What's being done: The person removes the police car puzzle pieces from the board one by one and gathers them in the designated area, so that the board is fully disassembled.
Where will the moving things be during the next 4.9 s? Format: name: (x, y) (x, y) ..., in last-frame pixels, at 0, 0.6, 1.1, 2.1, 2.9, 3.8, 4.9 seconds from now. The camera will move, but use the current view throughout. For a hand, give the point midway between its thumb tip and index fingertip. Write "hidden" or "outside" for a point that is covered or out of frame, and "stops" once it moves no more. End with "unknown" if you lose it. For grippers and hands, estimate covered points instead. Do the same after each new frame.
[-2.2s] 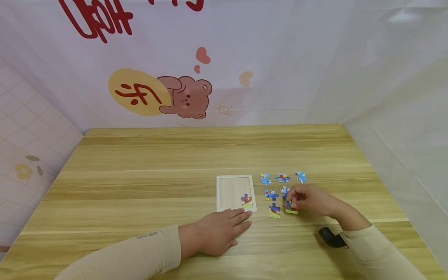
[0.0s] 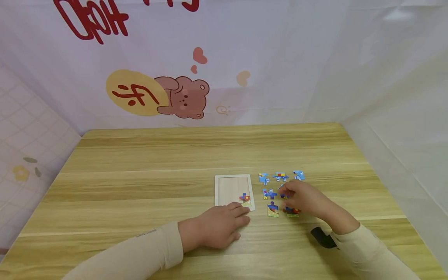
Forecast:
red, blue and green puzzle corner piece: (245, 200) (245, 200) (245, 200) (247, 197) (248, 196) (261, 194) (300, 195)
left hand: (245, 228) (239, 202) (231, 196) unknown
right hand: (281, 203) (267, 194) (255, 197) (249, 201) (250, 198) (262, 192) (302, 193)

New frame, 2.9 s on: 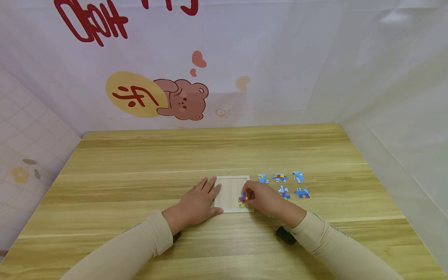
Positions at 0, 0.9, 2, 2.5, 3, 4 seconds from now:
red, blue and green puzzle corner piece: (244, 200) (257, 198) (297, 201) (309, 206) stops
right hand: (246, 202) (258, 196) (299, 199) (310, 205) (312, 208) (311, 210)

